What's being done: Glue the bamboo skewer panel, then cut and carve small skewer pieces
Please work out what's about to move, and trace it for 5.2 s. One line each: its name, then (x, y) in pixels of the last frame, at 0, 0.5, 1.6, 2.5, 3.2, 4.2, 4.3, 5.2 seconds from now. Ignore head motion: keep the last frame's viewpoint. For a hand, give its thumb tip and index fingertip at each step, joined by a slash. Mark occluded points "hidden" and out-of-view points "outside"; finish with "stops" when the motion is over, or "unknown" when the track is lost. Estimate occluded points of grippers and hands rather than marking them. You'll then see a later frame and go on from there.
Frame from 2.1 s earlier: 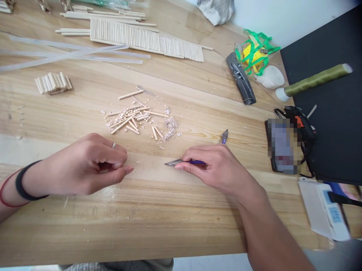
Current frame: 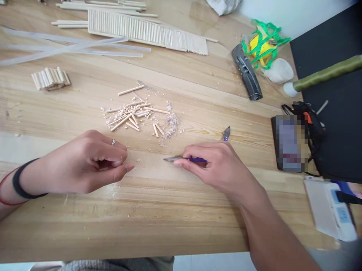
purple-handled folding craft knife: (197, 160) (198, 157) (200, 158) (223, 154) (230, 158) (214, 168) (216, 163) (250, 142)
left hand: (127, 161)/(96, 174) (127, 161)/(96, 174) (126, 159)/(97, 173) (129, 164)/(97, 172) (128, 159)/(100, 169) (126, 160)/(94, 169) stops
right hand: (174, 160)/(185, 167) (176, 157)/(185, 165) (176, 160)/(186, 167) (203, 150)/(206, 157) (200, 157)/(199, 165) (190, 154)/(184, 158) (187, 156)/(182, 159) (216, 133)/(211, 137)

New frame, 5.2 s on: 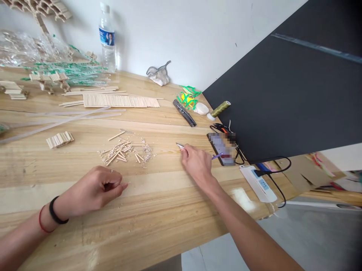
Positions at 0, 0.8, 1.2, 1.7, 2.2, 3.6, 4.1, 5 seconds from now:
purple-handled folding craft knife: (199, 154) (197, 156) (191, 149) (191, 148) (190, 150) (194, 138) (195, 139) (195, 143)
right hand: (180, 153)/(179, 156) (182, 152)/(180, 154) (178, 145)/(177, 148) (177, 147)/(177, 151) (179, 147)/(178, 149) (180, 136)/(180, 137) (179, 134)/(177, 137) (178, 137)/(176, 139)

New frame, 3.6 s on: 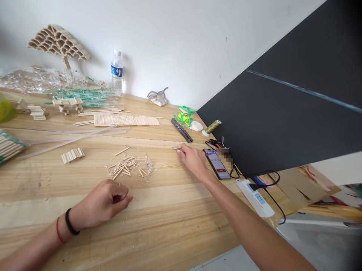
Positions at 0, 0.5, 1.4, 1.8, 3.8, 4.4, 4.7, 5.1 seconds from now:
purple-handled folding craft knife: (191, 154) (192, 155) (193, 159) (186, 163) (190, 152) (196, 159) (189, 151) (188, 151)
left hand: (131, 196)/(112, 205) (130, 197)/(112, 204) (131, 196)/(112, 205) (131, 196)/(113, 205) (74, 141)/(79, 139) (95, 157)/(91, 166) stops
right hand: (179, 152)/(179, 153) (178, 150)/(176, 152) (177, 153)/(176, 155) (174, 153)/(173, 154) (182, 149)/(181, 151) (184, 146)/(185, 145) (184, 149)/(182, 149) (181, 147)/(181, 148)

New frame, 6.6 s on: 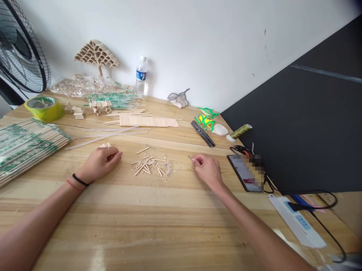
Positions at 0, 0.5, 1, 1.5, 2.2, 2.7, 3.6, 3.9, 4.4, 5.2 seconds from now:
purple-handled folding craft knife: (201, 163) (208, 157) (209, 157) (211, 161) (205, 162) (221, 160) (208, 157) (211, 156) (206, 152) (204, 156)
right hand: (197, 156)/(196, 158) (201, 154)/(201, 157) (201, 154)/(201, 156) (205, 157)/(203, 159) (202, 157)/(201, 158) (210, 157)/(209, 159) (204, 153)/(203, 154) (202, 154)/(199, 155) (198, 152)/(197, 154) (198, 154)/(196, 156)

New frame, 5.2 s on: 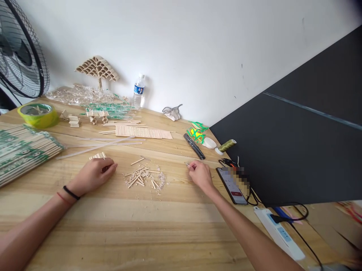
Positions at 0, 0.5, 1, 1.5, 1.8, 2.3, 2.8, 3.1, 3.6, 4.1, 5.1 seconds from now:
purple-handled folding craft knife: (196, 169) (185, 171) (194, 162) (187, 166) (191, 162) (195, 160) (195, 160) (198, 160) (201, 166) (202, 173) (202, 173)
right hand: (191, 167)/(189, 169) (183, 166)/(182, 168) (185, 161)/(184, 163) (183, 161)/(182, 163) (186, 159)/(184, 161) (188, 157)/(186, 159) (189, 158)/(188, 160) (191, 156)/(192, 155) (187, 156)/(185, 157) (185, 158)/(184, 159) (186, 160)/(184, 159)

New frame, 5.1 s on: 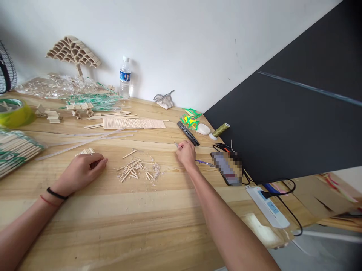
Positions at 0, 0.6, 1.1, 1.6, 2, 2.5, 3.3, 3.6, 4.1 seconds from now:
purple-handled folding craft knife: (196, 160) (197, 161) (198, 163) (197, 164) (193, 163) (193, 163) (186, 155) stops

